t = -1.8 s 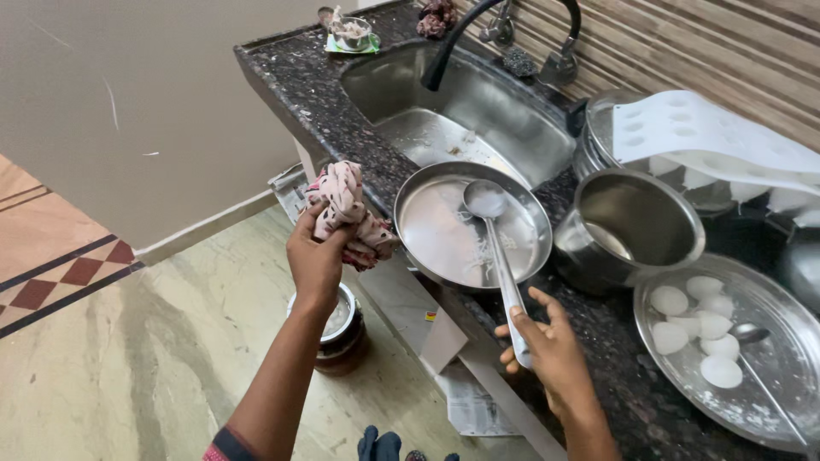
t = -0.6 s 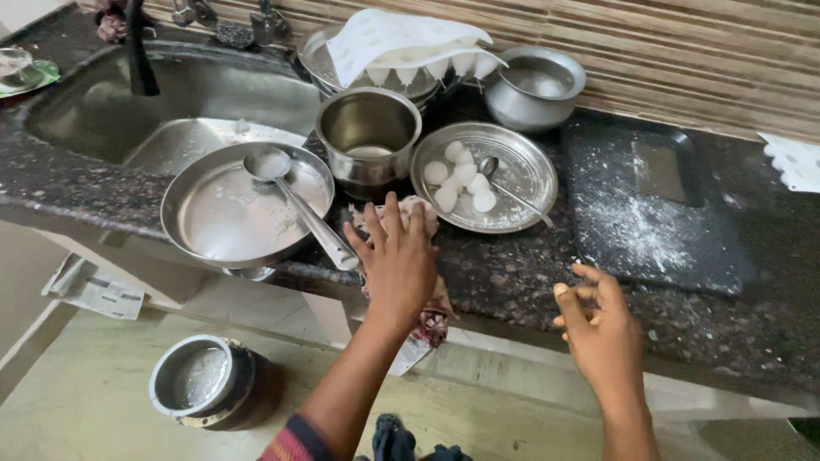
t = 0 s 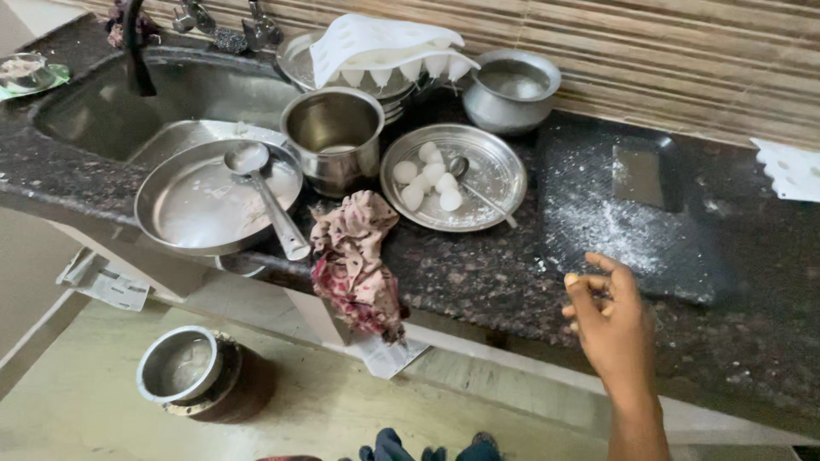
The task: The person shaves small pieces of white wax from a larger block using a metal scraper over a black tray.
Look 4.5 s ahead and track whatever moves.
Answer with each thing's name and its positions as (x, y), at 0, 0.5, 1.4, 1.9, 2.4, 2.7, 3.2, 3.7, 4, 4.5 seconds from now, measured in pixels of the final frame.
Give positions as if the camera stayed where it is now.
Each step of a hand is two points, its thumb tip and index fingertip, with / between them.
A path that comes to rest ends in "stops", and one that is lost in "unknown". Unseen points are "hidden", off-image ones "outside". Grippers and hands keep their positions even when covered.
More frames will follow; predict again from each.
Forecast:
metal scraper with black handle: (644, 177) (644, 177) (644, 177) (658, 161) (666, 130) (685, 134) (773, 162) (732, 182) (721, 180) (721, 172)
white wax lump: hidden hidden hidden hidden (572, 169) (605, 205) (607, 222) (600, 225) stops
left hand: outside/(605, 454) outside/(788, 444) (488, 197)/(484, 189) (433, 166)/(411, 164) (561, 189)/(566, 165) (594, 219)/(598, 203) (591, 237)/(580, 213) (592, 240)/(578, 219) (588, 237)/(577, 219) (579, 233)/(582, 228)
right hand: (569, 281)/(587, 258) (618, 248)/(629, 223) (624, 209)/(649, 189) (628, 208)/(650, 204) (606, 164)/(614, 170) (613, 162)/(618, 148) (656, 196)/(658, 179) (627, 212)/(631, 184) (622, 213)/(622, 195) (629, 220)/(624, 212)

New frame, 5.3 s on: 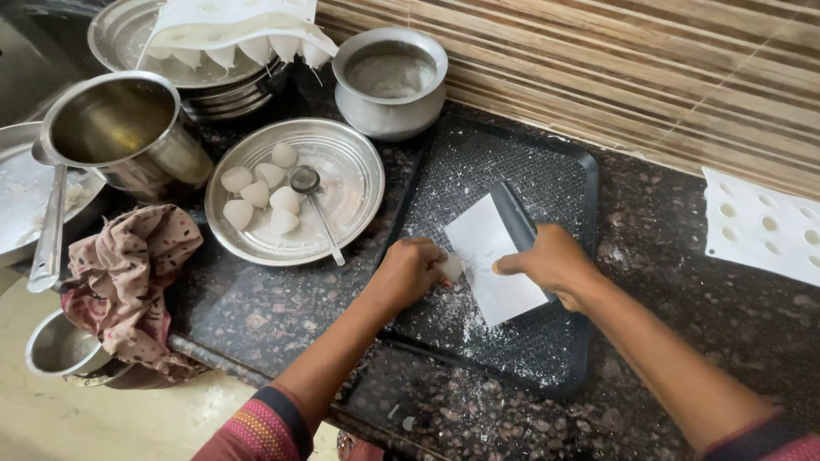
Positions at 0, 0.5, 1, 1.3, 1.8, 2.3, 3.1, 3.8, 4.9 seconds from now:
metal scraper with black handle: (500, 254) (473, 243) (480, 242) (472, 242) (468, 243) (472, 240) (456, 246) (435, 233) (455, 244)
left hand: (445, 280)/(443, 258) (445, 283)/(442, 258) (451, 285)/(442, 260) (443, 241)/(429, 180) (438, 236)/(430, 221) (434, 239)/(428, 227) (432, 244)/(424, 232) (423, 247)/(418, 235) (421, 236)/(418, 226)
right hand: (498, 271)/(518, 258) (482, 265)/(495, 249) (490, 265)/(507, 252) (482, 262)/(496, 241) (480, 263)/(487, 243) (479, 258)/(487, 237) (475, 271)/(483, 256) (472, 251)/(461, 237) (483, 262)/(475, 246)

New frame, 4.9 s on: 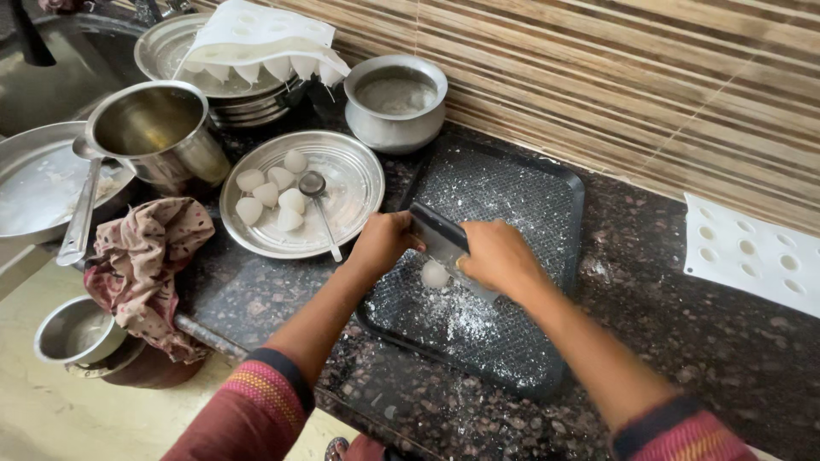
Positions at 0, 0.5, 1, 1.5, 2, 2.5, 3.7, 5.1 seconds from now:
metal scraper with black handle: (447, 246) (449, 246) (444, 241) (430, 240) (462, 243) (492, 233) (435, 239) (428, 236)
left hand: (419, 239)/(416, 230) (423, 242)/(416, 228) (420, 240)/(413, 228) (418, 250)/(402, 238) (429, 249)/(418, 210) (448, 283)/(445, 247) (416, 245)/(417, 229) (419, 241)/(420, 223)
right hand: (471, 261)/(464, 248) (470, 262)/(465, 244) (469, 259)/(462, 245) (461, 254)/(452, 242) (476, 257)/(479, 238) (495, 252)/(509, 233) (463, 243)/(451, 232) (461, 250)/(451, 235)

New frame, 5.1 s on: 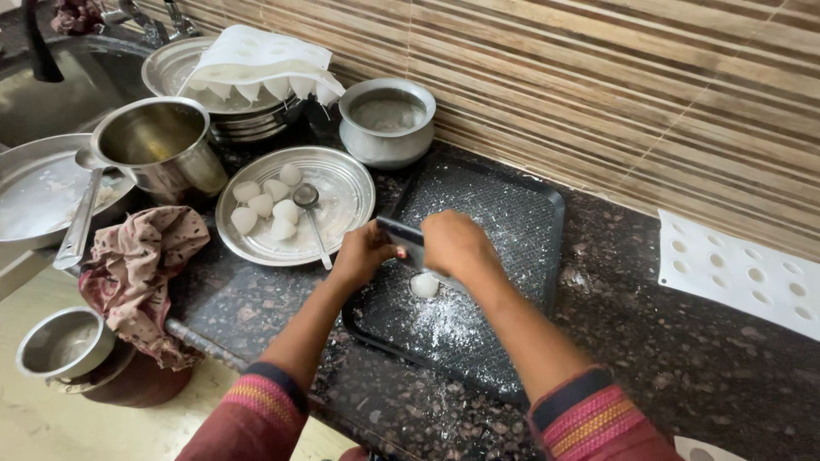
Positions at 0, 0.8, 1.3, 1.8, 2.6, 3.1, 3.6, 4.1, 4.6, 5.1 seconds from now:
metal scraper with black handle: (411, 247) (431, 262) (476, 253) (450, 266) (437, 267) (409, 248) (424, 257) (435, 271) (426, 262) (418, 258)
left hand: (403, 253)/(404, 235) (405, 256)/(403, 238) (405, 272)/(408, 247) (414, 297)/(399, 274) (414, 241)/(413, 201) (396, 244)/(392, 232) (407, 250)/(406, 239) (413, 247)/(405, 228) (402, 244)/(401, 229) (399, 244)/(399, 229)
right hand: (443, 260)/(433, 246) (447, 276)/(443, 264) (481, 271)/(493, 253) (454, 282)/(469, 259) (446, 277)/(455, 257) (431, 252)/(428, 248) (439, 281)/(446, 260) (443, 287)/(449, 264) (444, 263)/(439, 251) (442, 263)/(437, 249)

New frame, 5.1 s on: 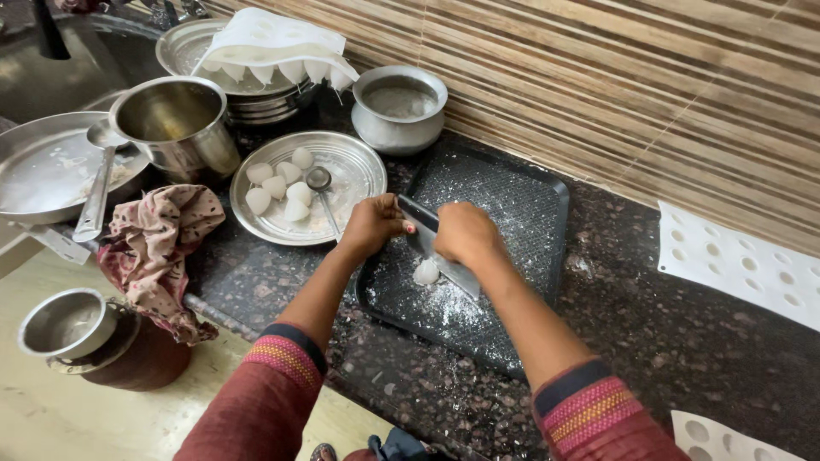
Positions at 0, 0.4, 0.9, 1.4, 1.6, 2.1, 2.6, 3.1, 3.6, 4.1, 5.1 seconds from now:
metal scraper with black handle: (430, 241) (428, 238) (446, 251) (437, 249) (431, 236) (436, 250) (452, 247) (447, 245) (463, 247) (439, 247) (442, 247)
left hand: (413, 228)/(413, 213) (415, 236)/(409, 224) (427, 235)/(422, 212) (418, 232)/(416, 217) (417, 228)/(415, 215) (419, 231)/(412, 217) (431, 225)/(423, 207) (414, 248)/(407, 215) (433, 285)/(422, 272) (430, 253)/(416, 202) (431, 250)/(434, 228)
right hand: (455, 246)/(449, 232) (449, 255)/(449, 244) (452, 265)/(463, 245) (450, 266)/(455, 251) (444, 241)/(446, 234) (452, 256)/(455, 238) (456, 257)/(467, 240) (458, 255)/(464, 238) (469, 257)/(481, 237) (456, 269)/(461, 244) (456, 260)/(458, 245)

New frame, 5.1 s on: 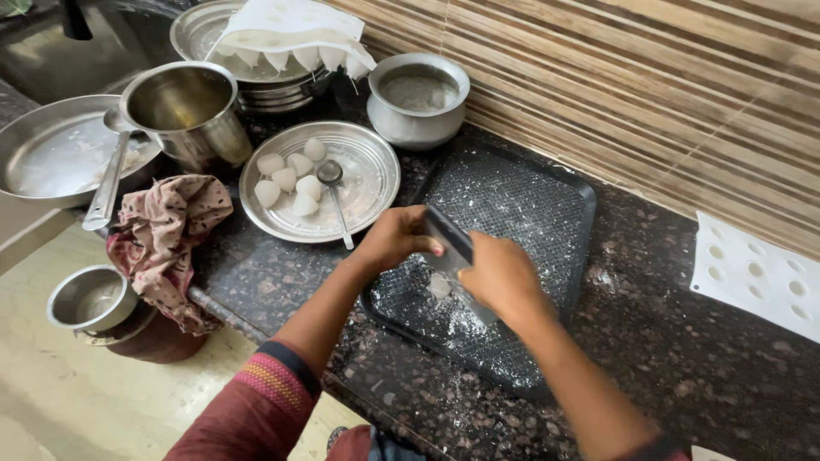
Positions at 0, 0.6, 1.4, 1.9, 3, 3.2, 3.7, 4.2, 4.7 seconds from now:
metal scraper with black handle: (451, 254) (438, 249) (458, 268) (428, 245) (454, 238) (449, 235) (453, 239) (461, 244) (463, 244)
white wax lump: (439, 284) (439, 284) (439, 284) (439, 284) (438, 257) stops
left hand: (439, 255)/(444, 231) (432, 254)/(431, 239) (447, 264)/(441, 242) (419, 248)/(418, 231) (437, 261)/(431, 247) stops
right hand: (465, 270)/(469, 252) (453, 274)/(458, 253) (466, 285)/(480, 258) (448, 251)/(443, 240) (464, 250)/(479, 218) (466, 231)/(473, 203) (464, 248)/(483, 214) (472, 256)/(491, 217) (475, 260)/(491, 225)

